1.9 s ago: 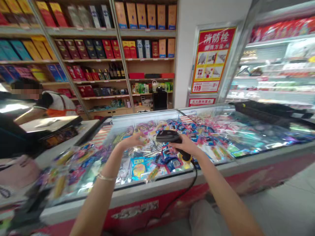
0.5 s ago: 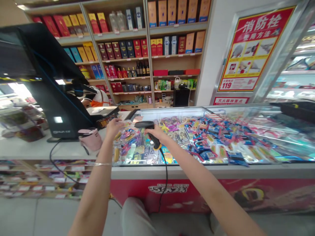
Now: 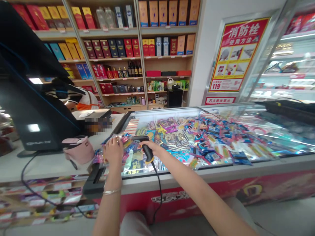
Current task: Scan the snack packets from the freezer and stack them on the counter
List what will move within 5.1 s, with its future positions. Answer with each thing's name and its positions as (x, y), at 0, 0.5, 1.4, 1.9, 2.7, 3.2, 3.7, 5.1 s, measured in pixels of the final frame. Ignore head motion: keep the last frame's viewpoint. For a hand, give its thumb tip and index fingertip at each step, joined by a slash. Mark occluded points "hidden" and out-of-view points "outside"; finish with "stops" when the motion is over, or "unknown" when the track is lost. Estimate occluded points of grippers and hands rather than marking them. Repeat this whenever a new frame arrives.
black corded barcode scanner: (144, 144) (157, 136) (227, 128) (223, 131) (200, 118) (188, 127) stops
clear packet with yellow snack: hidden hidden (184, 124) (182, 123) (163, 122) (159, 122) (162, 122) (158, 117)
left hand: (120, 140)/(118, 137) (124, 138)/(117, 131) (183, 129)/(181, 124) (182, 129)/(182, 128) (167, 123)/(164, 122) (164, 124)/(159, 122) (167, 124)/(162, 122) (158, 120)/(156, 114)
right hand: (140, 144)/(140, 145) (150, 135)/(152, 137) (220, 127)/(221, 127) (217, 130)/(218, 130) (195, 120)/(194, 121) (188, 130)/(189, 132) (188, 131)/(189, 133) (183, 129)/(185, 130)

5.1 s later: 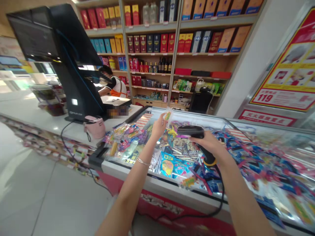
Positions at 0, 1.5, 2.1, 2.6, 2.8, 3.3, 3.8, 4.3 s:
black corded barcode scanner: (196, 136) (175, 133) (227, 138) (224, 139) (221, 140) (208, 142) (204, 144) (207, 143)
left hand: (166, 120)/(166, 113) (135, 122)/(132, 120) (185, 136)/(189, 129) (184, 135)/(187, 132) (185, 130)/(183, 126) (184, 127)/(181, 124) (185, 129)/(181, 124) (185, 131)/(182, 126)
right hand: (189, 138)/(191, 139) (170, 132)/(170, 133) (219, 135)/(221, 137) (217, 137)/(218, 139) (213, 139)/(214, 141) (206, 147)/(209, 150) stops

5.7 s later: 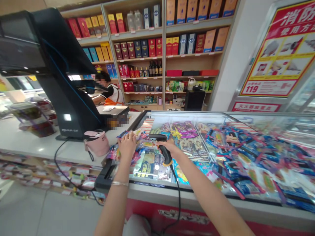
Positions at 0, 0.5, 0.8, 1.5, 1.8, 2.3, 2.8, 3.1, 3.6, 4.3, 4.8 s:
black corded barcode scanner: (162, 143) (161, 144) (164, 141) (249, 125) (250, 134) (244, 138) (244, 139) (243, 139) (235, 141) stops
clear packet with yellow snack: hidden hidden hidden hidden (219, 136) (212, 139) (199, 135) (198, 132) (197, 129) stops
left hand: (135, 136)/(133, 132) (134, 136)/(133, 132) (143, 128)/(138, 125) (204, 133)/(202, 126) (217, 142)/(218, 135) (217, 144)/(213, 140) (205, 144)/(202, 142) (203, 136)/(199, 132) (204, 131)/(198, 128) stops
right hand: (155, 144)/(156, 145) (156, 145)/(156, 146) (159, 140)/(160, 141) (240, 122)/(243, 125) (241, 131)/(244, 133) (236, 136)/(235, 137) (236, 138)/(235, 139) (235, 138)/(236, 140) (230, 145)/(234, 148) stops

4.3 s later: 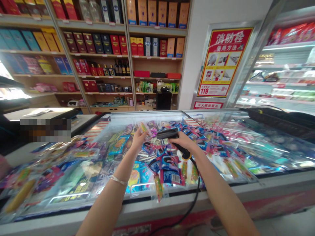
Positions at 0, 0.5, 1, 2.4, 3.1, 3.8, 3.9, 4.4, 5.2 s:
black corded barcode scanner: (173, 137) (173, 137) (171, 131) (99, 156) (127, 148) (175, 134) (174, 134) (174, 136) (164, 140)
blue and pink snack packet: hidden hidden hidden hidden hidden (149, 144) (149, 144) (144, 134) (139, 141)
right hand: (168, 141)/(171, 144) (169, 141)/(171, 143) (162, 131)/(165, 132) (90, 157)/(91, 160) (117, 149)/(120, 150) (169, 134)/(170, 135) (168, 135)/(170, 136) (168, 136)/(170, 137) (164, 141)/(161, 142)

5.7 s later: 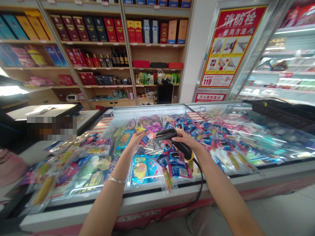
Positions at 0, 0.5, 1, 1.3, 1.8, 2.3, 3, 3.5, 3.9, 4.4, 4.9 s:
blue and pink snack packet: (146, 138) (146, 138) (145, 137) (147, 137) (148, 137) (147, 136) (149, 132) (149, 132) (149, 132) (150, 132) (146, 131)
right hand: (172, 139)/(169, 141) (173, 139)/(170, 139) (171, 139)/(168, 139) (171, 138)/(168, 139) (171, 138)/(169, 139) (171, 138)/(169, 138) (172, 136)/(170, 137) (172, 135)/(169, 136) (173, 135)/(170, 136) (173, 135)/(170, 137) (174, 132)/(172, 134)

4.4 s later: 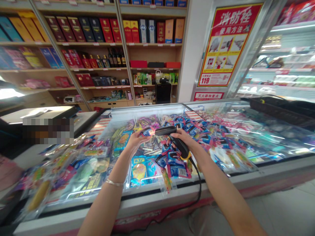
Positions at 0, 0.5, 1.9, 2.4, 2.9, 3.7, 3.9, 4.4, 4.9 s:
black corded barcode scanner: (172, 134) (173, 134) (108, 156) (160, 133) (194, 128) (192, 130) (192, 130) (192, 133) (185, 135)
blue and pink snack packet: hidden hidden hidden hidden (165, 142) (164, 140) (164, 141) (157, 133) (156, 131)
left hand: (150, 138)/(148, 130) (149, 136)/(147, 128) (67, 158)/(47, 148) (109, 136)/(86, 117) (170, 147)/(170, 131) (164, 145)/(169, 140) (166, 146)/(166, 135) (153, 128)/(159, 128) (150, 127)/(156, 129)
right hand: (170, 135)/(168, 137) (172, 132)/(170, 134) (101, 155)/(101, 157) (154, 131)/(153, 133) (188, 126)/(189, 128) (187, 128)/(187, 130) (187, 129)/(187, 131) (187, 132)/(186, 134) (187, 137)/(183, 137)

